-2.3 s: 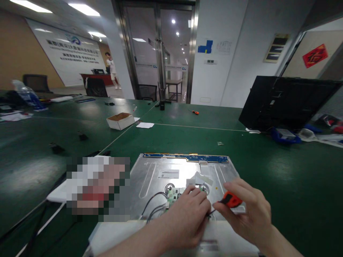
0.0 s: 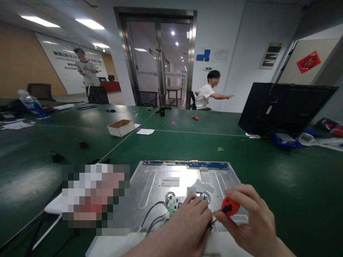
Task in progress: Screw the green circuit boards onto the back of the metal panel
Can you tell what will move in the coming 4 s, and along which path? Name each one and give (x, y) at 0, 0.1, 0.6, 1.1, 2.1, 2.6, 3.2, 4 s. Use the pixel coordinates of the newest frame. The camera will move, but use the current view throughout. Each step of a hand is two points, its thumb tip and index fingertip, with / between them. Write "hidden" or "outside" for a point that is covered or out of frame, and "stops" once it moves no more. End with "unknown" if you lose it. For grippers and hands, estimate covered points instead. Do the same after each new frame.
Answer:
orange and black screwdriver: (227, 209) (226, 208) (230, 206) (222, 202) (228, 205) (228, 204) (224, 202) (229, 204)
right hand: (222, 208)/(225, 196) (223, 206)/(224, 195) (224, 206)/(232, 194) (227, 206)/(225, 192) (225, 205)/(231, 191) (225, 209)/(234, 196) (226, 208)/(230, 193) (226, 208)/(234, 193)

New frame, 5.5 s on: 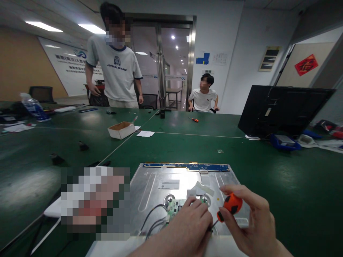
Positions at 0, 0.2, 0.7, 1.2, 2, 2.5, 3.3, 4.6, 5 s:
orange and black screwdriver: (229, 207) (223, 203) (229, 208) (226, 206) (227, 207) (227, 208) (228, 208) (222, 203) (225, 207)

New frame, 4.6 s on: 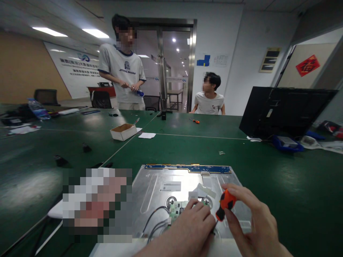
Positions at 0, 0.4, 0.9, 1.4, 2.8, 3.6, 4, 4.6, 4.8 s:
orange and black screwdriver: (225, 205) (227, 209) (229, 207) (222, 205) (225, 208) (229, 211) (224, 208) (225, 207) (228, 210)
right hand: (233, 209)/(228, 194) (227, 209)/(230, 199) (226, 210)/(233, 196) (230, 207)/(227, 195) (230, 211)/(230, 197) (227, 214)/(234, 202) (232, 212)/(229, 198) (232, 210)/(228, 198) (228, 213)/(233, 200)

